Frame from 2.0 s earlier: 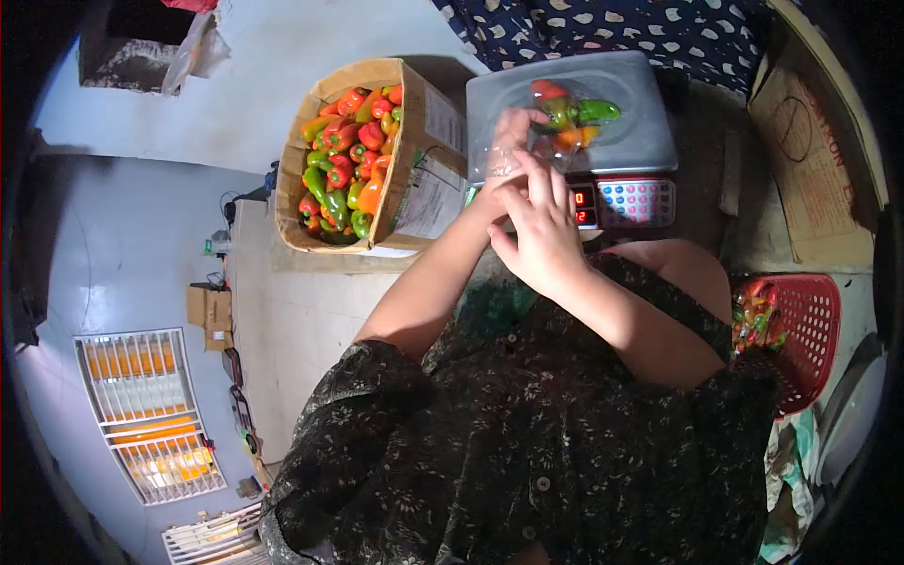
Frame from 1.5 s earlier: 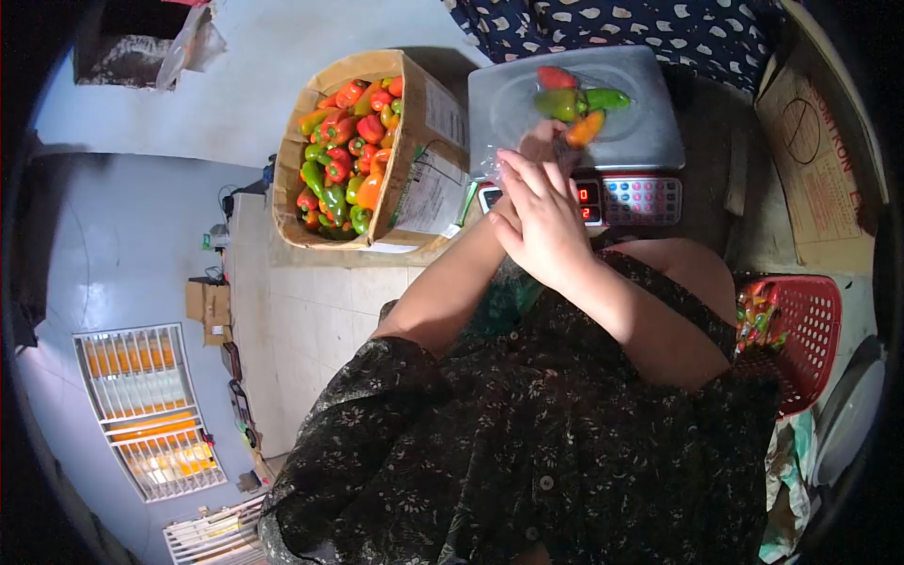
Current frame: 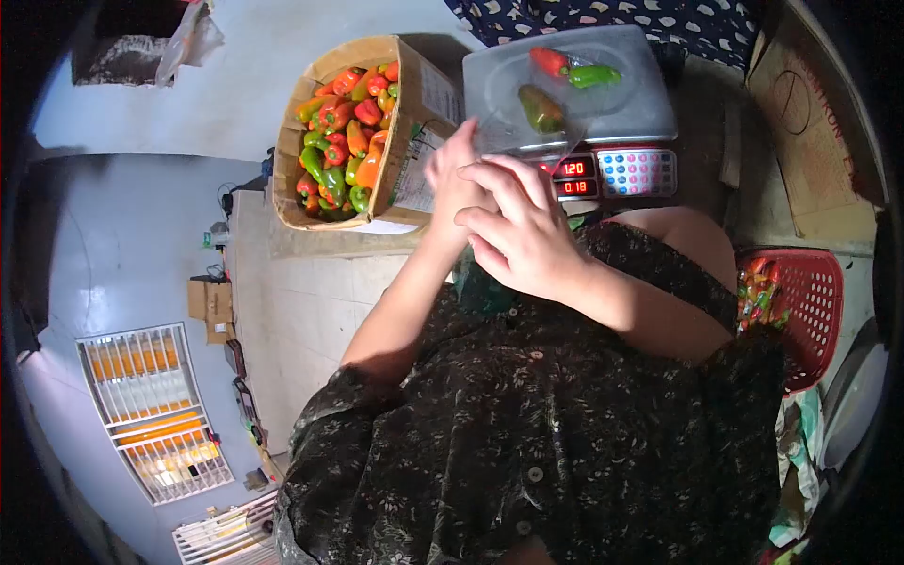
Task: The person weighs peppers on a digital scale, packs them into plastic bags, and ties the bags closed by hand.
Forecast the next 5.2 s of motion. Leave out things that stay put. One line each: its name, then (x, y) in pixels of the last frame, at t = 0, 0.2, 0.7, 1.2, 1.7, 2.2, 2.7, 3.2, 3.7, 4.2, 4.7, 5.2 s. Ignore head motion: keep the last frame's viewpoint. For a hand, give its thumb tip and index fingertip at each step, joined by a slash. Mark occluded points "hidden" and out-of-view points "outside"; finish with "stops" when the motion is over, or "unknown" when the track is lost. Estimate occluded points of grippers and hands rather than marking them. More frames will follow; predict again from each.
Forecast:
clear plastic bag of red and green peppers: (557, 88) (551, 90) (443, 238) (499, 291) (505, 261) (505, 301) (532, 293) (504, 304) (484, 303) (479, 308) (482, 290) (481, 229)
left hand: (505, 168)/(472, 122) (518, 127)/(519, 109) (396, 196)/(360, 96) (470, 257)/(517, 240) (424, 218)/(444, 206) (438, 210)/(441, 202) (511, 263)/(523, 241) (503, 210)/(519, 196) (393, 65)/(425, 71) (513, 260)/(513, 248) (487, 228)/(494, 209) (475, 286)/(475, 227)
right hand: (482, 242)/(467, 216) (508, 209)/(492, 167) (423, 162)/(436, 142) (481, 167)/(482, 138) (546, 226)/(503, 240) (541, 274)/(485, 248) (546, 262)/(519, 259) (516, 262)/(485, 231) (452, 225)/(457, 263) (482, 277)/(479, 243) (510, 237)/(509, 207) (520, 186)/(518, 180)

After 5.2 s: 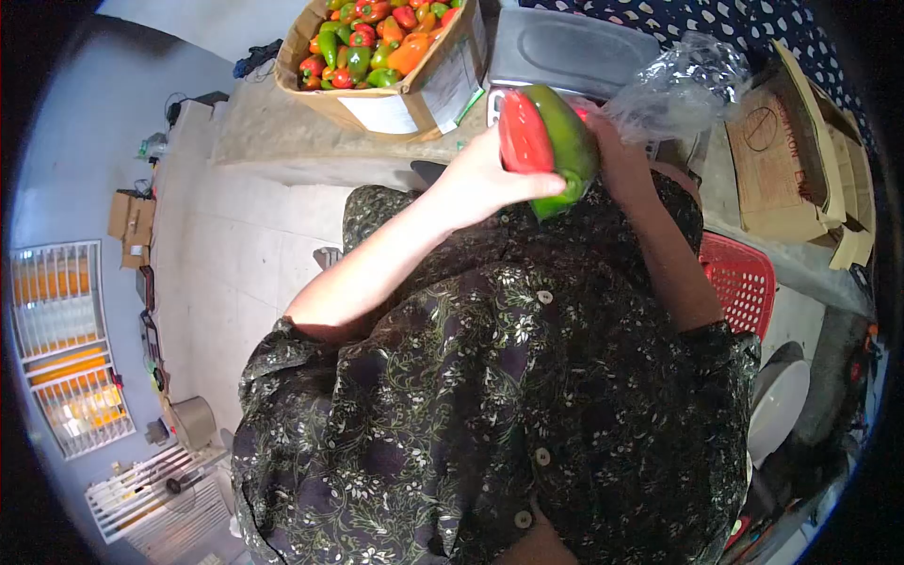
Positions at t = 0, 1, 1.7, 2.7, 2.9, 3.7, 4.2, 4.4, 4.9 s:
clear plastic bag of red and green peppers: (547, 144) (536, 148) (537, 179) (564, 239) (559, 248) (553, 246) (559, 225) (548, 105) (360, 97)
left hand: (562, 188)/(557, 135) (532, 207)/(566, 210) (513, 168)/(506, 117) (575, 234)/(583, 180) (514, 148)/(526, 178) (529, 240)/(526, 211) (526, 185)/(513, 179) (511, 144)/(527, 169) (497, 225)/(499, 217)
right hand: (588, 121)/(578, 117) (579, 147)/(576, 136) (579, 152)/(574, 143) (530, 214)/(527, 227) (529, 238)/(536, 256) (525, 232)/(526, 252) (566, 161)/(536, 160) (531, 162)/(507, 126) (491, 191)/(442, 145)

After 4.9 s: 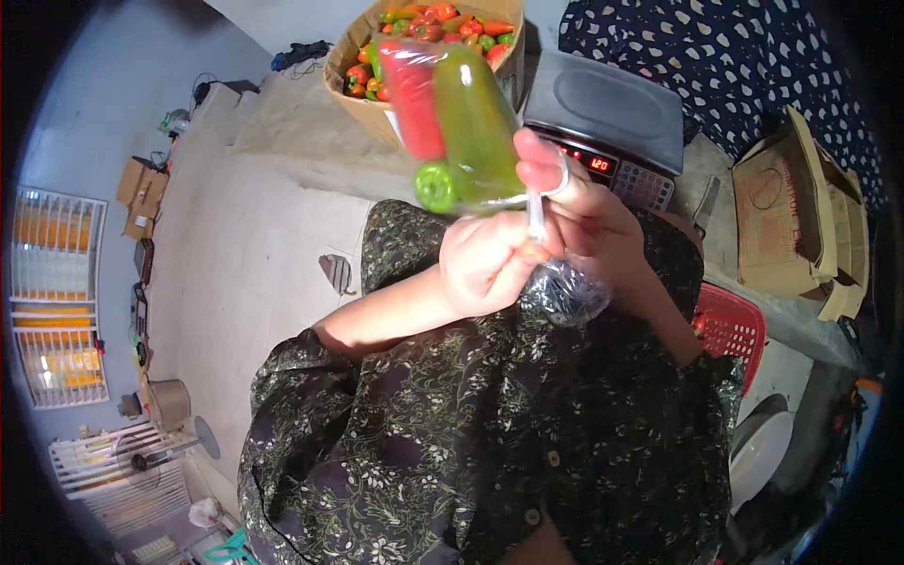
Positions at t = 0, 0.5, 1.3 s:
clear plastic bag of red and green peppers: (452, 124) (503, 280) (534, 123)
left hand: (544, 251)/(546, 245) (507, 209)/(567, 211) (531, 147)/(539, 167)
right hand: (547, 224)/(521, 181) (643, 250)/(611, 284) (541, 170)/(535, 129)

